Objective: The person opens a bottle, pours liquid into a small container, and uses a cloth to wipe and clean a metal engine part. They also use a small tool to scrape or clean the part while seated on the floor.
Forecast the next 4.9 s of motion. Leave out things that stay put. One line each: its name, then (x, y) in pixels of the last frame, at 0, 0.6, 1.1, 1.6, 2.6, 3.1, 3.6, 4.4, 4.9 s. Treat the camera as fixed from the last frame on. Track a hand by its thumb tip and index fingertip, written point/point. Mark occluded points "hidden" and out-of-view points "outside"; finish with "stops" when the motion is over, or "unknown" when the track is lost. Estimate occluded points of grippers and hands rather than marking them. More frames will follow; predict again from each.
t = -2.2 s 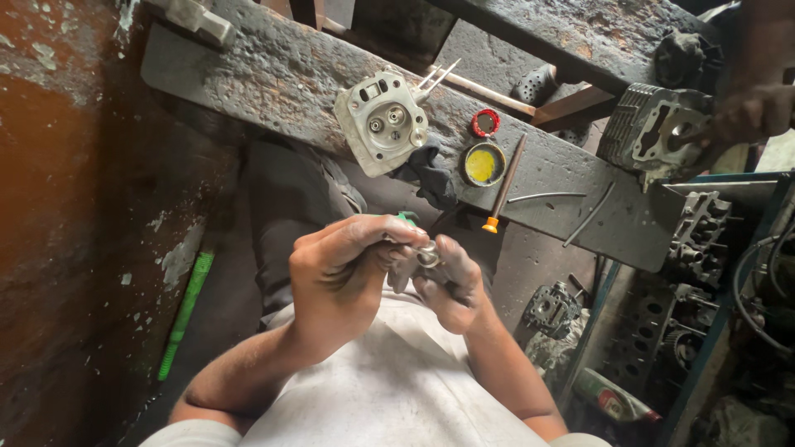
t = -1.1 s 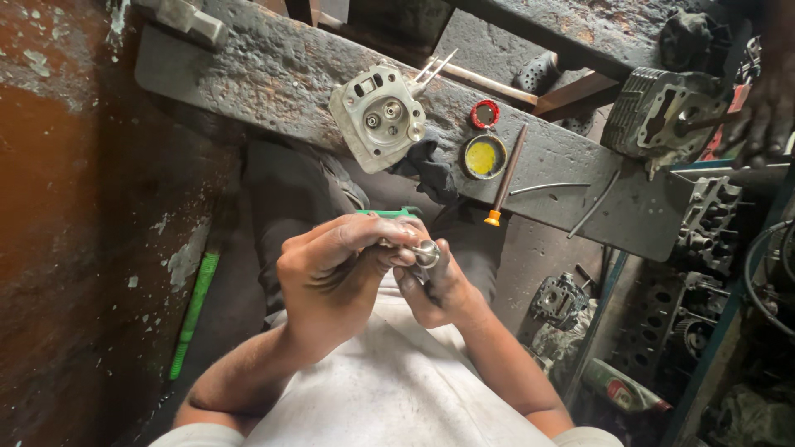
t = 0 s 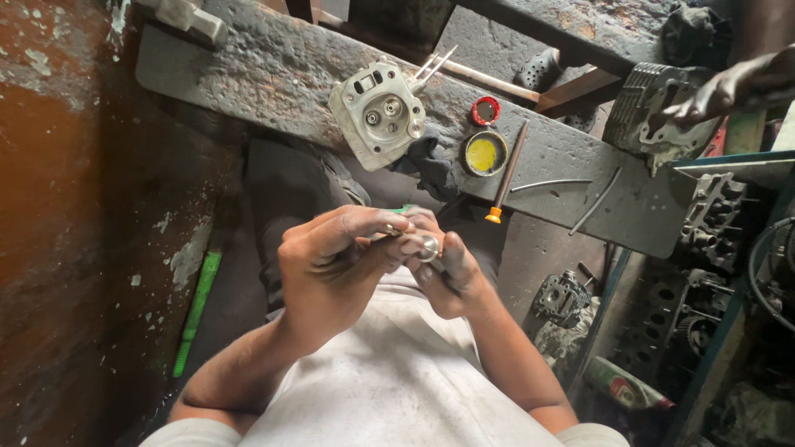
metal engine valve: (424, 246) (422, 246) (420, 243) (418, 242) (314, 205) (313, 202) (309, 198) (304, 205) (300, 207)
left hand: (403, 238)/(402, 221) (413, 237)/(402, 220) (410, 232)/(396, 219) (409, 230)/(392, 222) (306, 192)/(286, 198) (305, 189)/(286, 194) (300, 183)/(282, 193) (296, 190)/(278, 196) (291, 192)/(272, 198)
right hand: (420, 261)/(435, 234) (418, 257)/(447, 237) (417, 254)/(416, 235) (414, 249)/(449, 227) (372, 212)/(387, 161) (364, 211)/(375, 161) (408, 244)/(386, 180) (517, 127)/(501, 113) (511, 117)/(492, 110)

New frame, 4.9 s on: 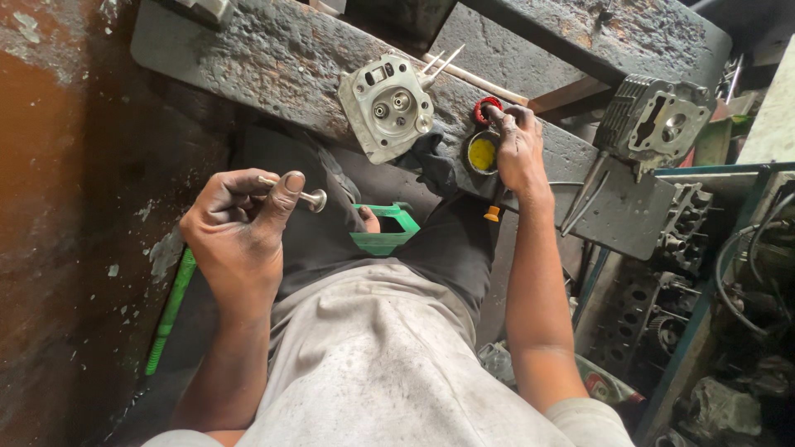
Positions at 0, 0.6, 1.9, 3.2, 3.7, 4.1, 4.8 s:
metal engine valve: (304, 196) (318, 193) (428, 212) (417, 209) (429, 220) (429, 207) (468, 185)
left hand: (296, 181)/(276, 186) (306, 176)/(285, 175) (413, 203)/(422, 187) (399, 197)/(406, 188) (409, 205)/(418, 195) (411, 206)/(415, 196) (435, 226)/(430, 215)
right hand: (510, 118)/(491, 110) (512, 127)/(505, 97) (505, 219)/(460, 199) (444, 261)/(415, 205) (479, 256)/(462, 201) (489, 257)/(496, 180) (476, 208)/(546, 157)

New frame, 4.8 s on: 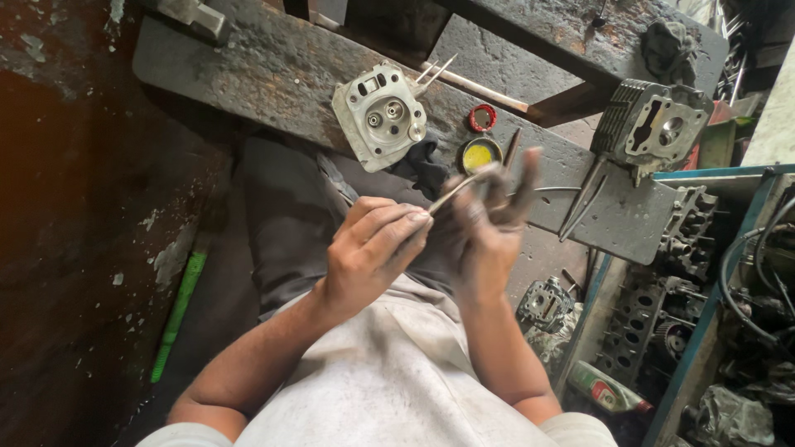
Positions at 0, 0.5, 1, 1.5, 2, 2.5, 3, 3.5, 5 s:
metal engine valve: (460, 186) (510, 118) (508, 114) (395, 116) (381, 123) stops
black cloth rag: (425, 165) (425, 165) (425, 165) hidden hidden hidden (426, 170) (423, 215) (462, 228)
left hand: (426, 226)/(420, 214) (376, 213)/(364, 206) (362, 207)/(349, 198) (313, 192)/(301, 185) (303, 188)/(291, 179) (308, 191)/(297, 180) (359, 191)/(348, 177) (412, 236)/(398, 216) (435, 231)/(438, 213)
right hand: (468, 208)/(535, 157) (502, 121)/(536, 91) (493, 116)/(539, 88) (394, 128)/(406, 96) (371, 152)/(390, 110) (394, 152)/(413, 114) (426, 194)/(432, 174) (429, 219)/(445, 236) (469, 213)/(471, 224)

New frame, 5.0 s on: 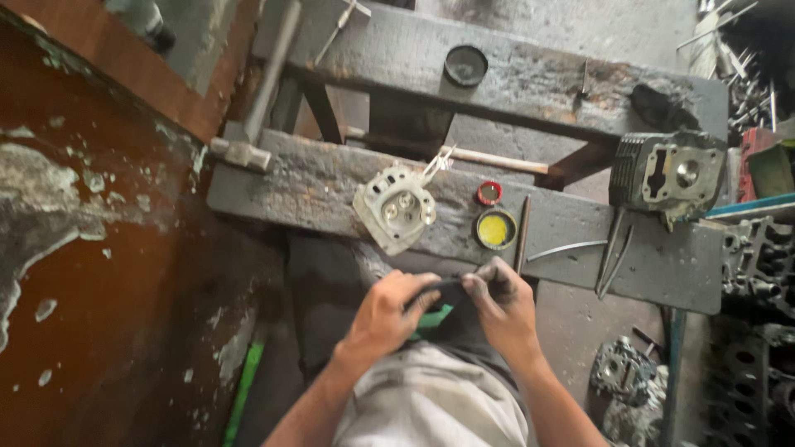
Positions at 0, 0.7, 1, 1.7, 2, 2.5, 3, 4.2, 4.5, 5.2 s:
metal engine valve: (429, 216) (429, 216) (421, 233) (398, 282) (396, 286) (381, 271) (367, 264) (376, 271) (387, 274) (374, 272)
black cloth rag: (450, 293) (450, 305) (477, 279) (418, 290) (412, 302) (418, 299) (438, 214) (436, 213) (436, 216) (435, 228)
left hand: (435, 297)/(435, 281) (432, 241)/(425, 223) (430, 221)/(427, 198) (405, 289)/(374, 256) (392, 283)/(377, 256) (395, 278)/(398, 268) (380, 279)/(382, 270) (382, 283)/(386, 275) (392, 284)/(396, 279) (379, 276)/(374, 263)
right hand: (468, 277)/(473, 287) (463, 315)/(452, 287) (492, 284)/(481, 255) (420, 309)/(412, 290) (416, 313)/(407, 301) (414, 304)/(409, 304) (446, 208)/(454, 192) (433, 220)/(432, 203) (444, 222)/(441, 196) (505, 257)/(503, 238)

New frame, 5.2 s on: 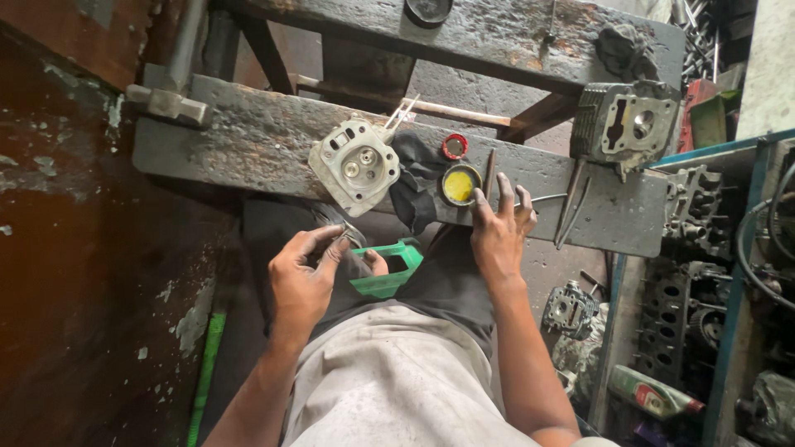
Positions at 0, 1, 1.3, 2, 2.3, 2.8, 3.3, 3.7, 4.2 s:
metal engine valve: (340, 236) (330, 243) (348, 234) (399, 281) (400, 285) (406, 295) (417, 300) (408, 296) (414, 302)
left hand: (346, 242)/(340, 228) (351, 244)/(339, 233) (348, 235)/(344, 215) (382, 277)/(394, 259) (380, 278)/(391, 272) (383, 284)/(391, 281) (389, 290)/(400, 283) (376, 288)/(386, 280) (389, 290)/(394, 280)
right hand: (477, 212)/(476, 192) (471, 213)/(462, 200) (455, 237)/(444, 191) (397, 326)/(450, 246) (400, 322)/(453, 259) (418, 317)/(398, 282) (428, 309)/(454, 281) (423, 309)/(446, 257) (412, 305)/(443, 279)

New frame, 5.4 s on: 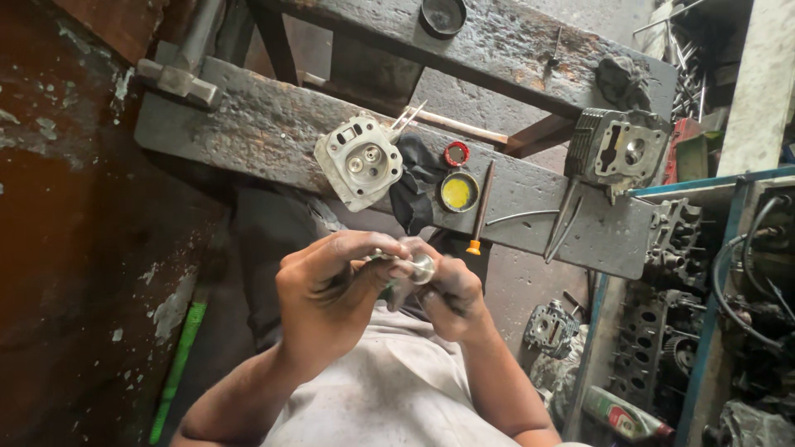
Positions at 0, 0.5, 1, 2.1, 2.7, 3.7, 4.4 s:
metal engine valve: (412, 266) (411, 266) (406, 264) (342, 229) (302, 228) (303, 226) (311, 230)
left hand: (397, 259)/(395, 245) (400, 262)/(395, 245) (395, 256)/(385, 246) (334, 219)/(320, 220) (293, 215)/(281, 222) (296, 213)/(282, 220) (304, 219)/(292, 223)
right hand: (426, 288)/(399, 265) (416, 287)/(426, 243) (417, 282)/(398, 248) (384, 272)/(376, 221) (356, 254)/(378, 201) (471, 190)/(461, 153) (472, 180)/(461, 147)

